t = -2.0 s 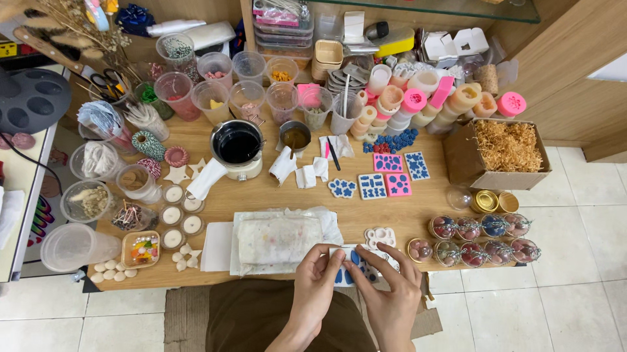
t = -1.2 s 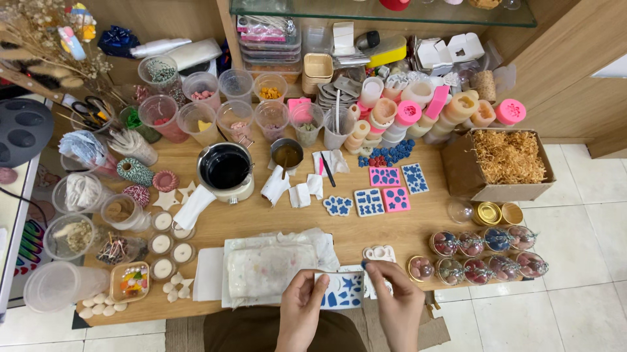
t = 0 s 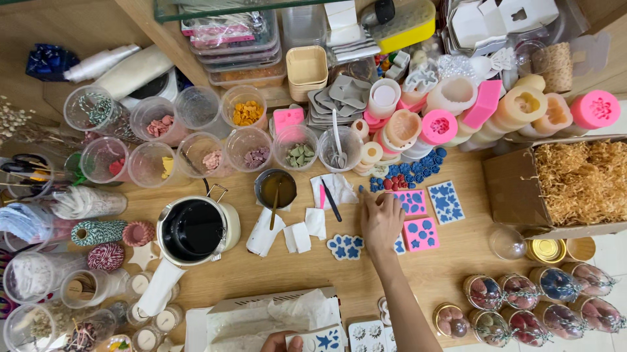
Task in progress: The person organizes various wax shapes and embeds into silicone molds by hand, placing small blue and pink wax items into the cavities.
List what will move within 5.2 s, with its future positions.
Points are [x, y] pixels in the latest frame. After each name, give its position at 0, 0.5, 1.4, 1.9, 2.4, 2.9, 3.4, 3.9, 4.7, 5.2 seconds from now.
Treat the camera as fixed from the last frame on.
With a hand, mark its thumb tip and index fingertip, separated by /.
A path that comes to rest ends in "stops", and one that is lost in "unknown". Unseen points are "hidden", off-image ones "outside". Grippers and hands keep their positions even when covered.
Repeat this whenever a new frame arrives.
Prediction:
white silicone mold with blue wax shapes: [319, 342] [318, 344] [319, 347] [318, 347] [315, 347] [325, 334] outside outside outside outside
blue wax starfish: [323, 341] [321, 342] [324, 345] [324, 344] [321, 342] [328, 325] outside outside outside outside
left hand: [298, 335]/[296, 331] [295, 336]/[293, 334] [297, 338]/[294, 335] [297, 338]/[294, 336] [296, 338]/[294, 336] [300, 332]/[305, 324] outside outside outside outside
right hand: [366, 202]/[366, 190] [363, 198]/[369, 186] [362, 199]/[365, 188] [364, 197]/[367, 188] [364, 200]/[367, 190] [369, 308]/[356, 292] outside outside outside outside

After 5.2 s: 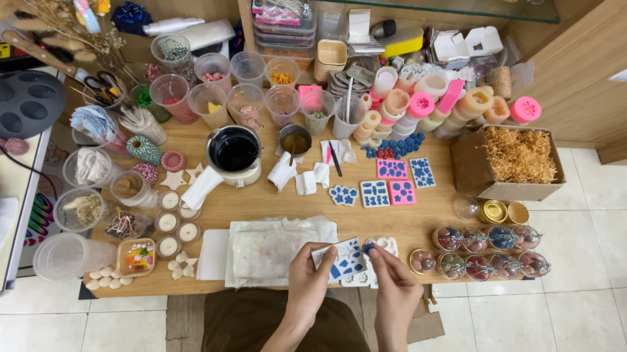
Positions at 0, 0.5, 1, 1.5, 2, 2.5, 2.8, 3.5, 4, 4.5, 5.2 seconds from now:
white silicone mold with blue wax shapes: [340, 261] [314, 256] [300, 267] [298, 268] [295, 270] [300, 250] [324, 231] [352, 282] [353, 302] [352, 298] [334, 265]
blue wax starfish: [368, 248] [376, 210] [364, 162] [362, 158] stops
small blue wax piece: hidden hidden hidden hidden hidden hidden hidden [365, 275] [362, 280] [364, 276] [383, 237]
left hand: [334, 249]/[335, 251] [305, 245]/[305, 245] [291, 259]/[287, 259] [291, 260]/[288, 261] [287, 262]/[284, 262] [294, 243]/[292, 244] [311, 228]/[309, 222] [348, 272]/[352, 264] [352, 282]/[357, 274] [351, 278]/[354, 273] [323, 251]/[327, 249]
right hand: [374, 256]/[376, 245] [384, 214]/[380, 210] [365, 162]/[369, 162] [359, 170]/[364, 163] [359, 168]/[364, 161] [364, 168]/[368, 162] [364, 203]/[350, 201] [363, 280]/[371, 265] [363, 289]/[369, 274] [368, 280]/[369, 270] [393, 240]/[383, 238]

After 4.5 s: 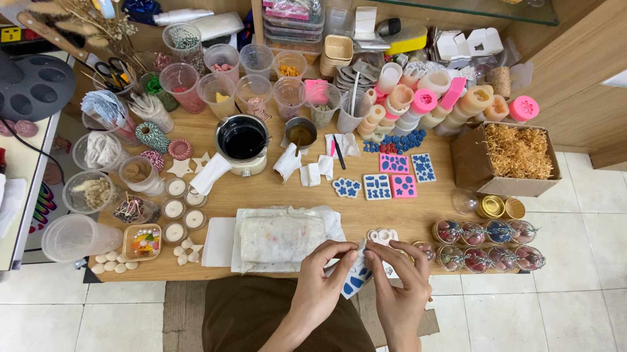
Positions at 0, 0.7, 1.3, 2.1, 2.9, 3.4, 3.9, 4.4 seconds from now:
white silicone mold with blue wax shapes: [355, 274] [335, 246] [311, 256] [315, 256] [315, 256] [325, 228] [338, 241] [354, 270]
small blue wax piece: [366, 252] [383, 222] [366, 163] [366, 164] [364, 157] hidden hidden hidden
tiny blue wax piece: hidden hidden hidden hidden hidden hidden [338, 219] [363, 245]
left hand: [354, 253]/[357, 251] [325, 232]/[328, 231] [299, 248]/[297, 246] [304, 246]/[302, 245] [303, 245]/[301, 245] [312, 218]/[313, 217] [334, 226]/[337, 223] [354, 247]/[359, 246]
right hand: [370, 256]/[371, 246] [393, 224]/[383, 223] [365, 165]/[369, 165] [366, 167]/[370, 163] [363, 159]/[370, 159] [376, 160]/[371, 161] [348, 227]/[350, 212] [364, 257]/[370, 239]

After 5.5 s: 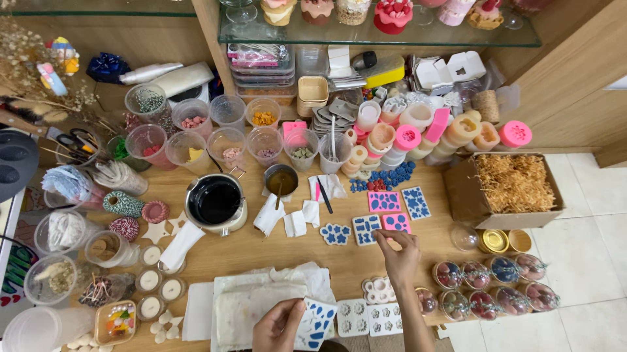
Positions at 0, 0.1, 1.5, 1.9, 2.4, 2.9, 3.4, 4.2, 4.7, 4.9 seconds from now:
tiny blue wax piece: [375, 232] [370, 220] [357, 196] [360, 195] [356, 195] [356, 199] [354, 197] [361, 195] [357, 196] [356, 196]
right hand: [376, 235]/[379, 231] [371, 223]/[373, 221] [356, 199]/[359, 197] [360, 197]/[362, 194] [357, 200]/[360, 195] [357, 200]/[360, 198] [355, 201]/[359, 198] [363, 198]/[365, 194] [358, 200]/[361, 196] [357, 198]/[360, 195]

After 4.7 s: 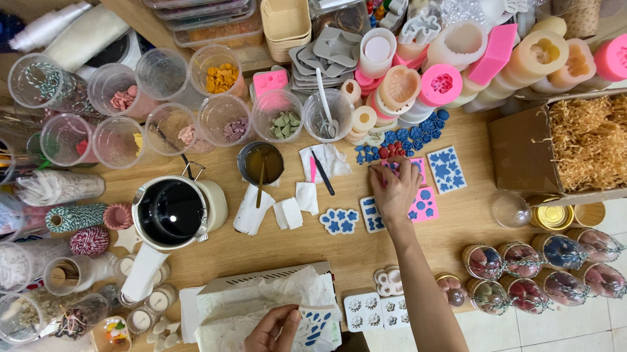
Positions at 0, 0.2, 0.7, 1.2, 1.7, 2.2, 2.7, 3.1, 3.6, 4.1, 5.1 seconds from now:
white silicone mold with blue wax shapes: [313, 326] [314, 326] [316, 325] [325, 327] outside outside outside [315, 351] [309, 314] stops
small blue wax shell: hidden hidden hidden hidden hidden outside outside [375, 289] [375, 161] [370, 161] hidden
left hand: [296, 314]/[297, 309] [296, 314]/[297, 309] [296, 313]/[298, 308] [300, 311]/[307, 303] outside outside outside [291, 338]/[302, 327] [289, 303]/[295, 296] [292, 301]/[297, 295] [285, 300]/[296, 294]
right hand: [373, 171]/[376, 166] [371, 169]/[375, 165] [370, 168]/[375, 164] [354, 286]/[337, 272] outside outside outside [384, 303]/[389, 279] [375, 168]/[379, 160] [374, 165]/[378, 161] [354, 211]/[347, 202]

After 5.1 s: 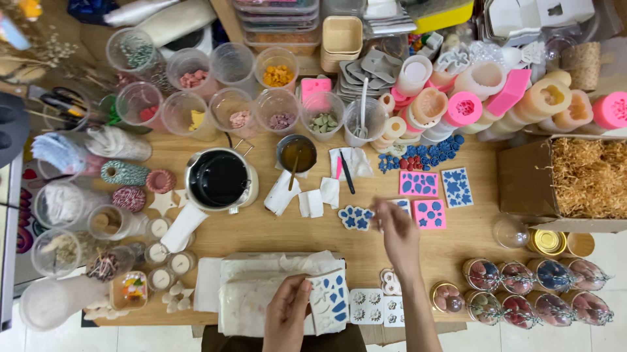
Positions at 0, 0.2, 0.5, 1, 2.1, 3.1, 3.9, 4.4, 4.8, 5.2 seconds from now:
white silicone mold with blue wax shapes: [328, 300] [334, 309] [338, 351] outside outside [322, 305] [322, 304] [320, 304] [326, 299] [338, 350]
rounded blue wax shell: hidden hidden [351, 331] outside outside [394, 177] [393, 178] [395, 177] hidden hidden
left hand: [306, 285]/[315, 284] [313, 292]/[323, 288] [327, 329]/[338, 321] outside outside [310, 293]/[314, 288] [310, 293]/[314, 290] [307, 293]/[312, 289] [306, 288]/[312, 284] [325, 337]/[335, 327]
right hand: [381, 210]/[374, 203] [347, 282]/[340, 269] [351, 342]/[359, 321] outside outside/[396, 347] [394, 179]/[399, 178] [393, 180]/[399, 182] [394, 178]/[400, 180] [389, 218]/[381, 213] [354, 328]/[348, 312]

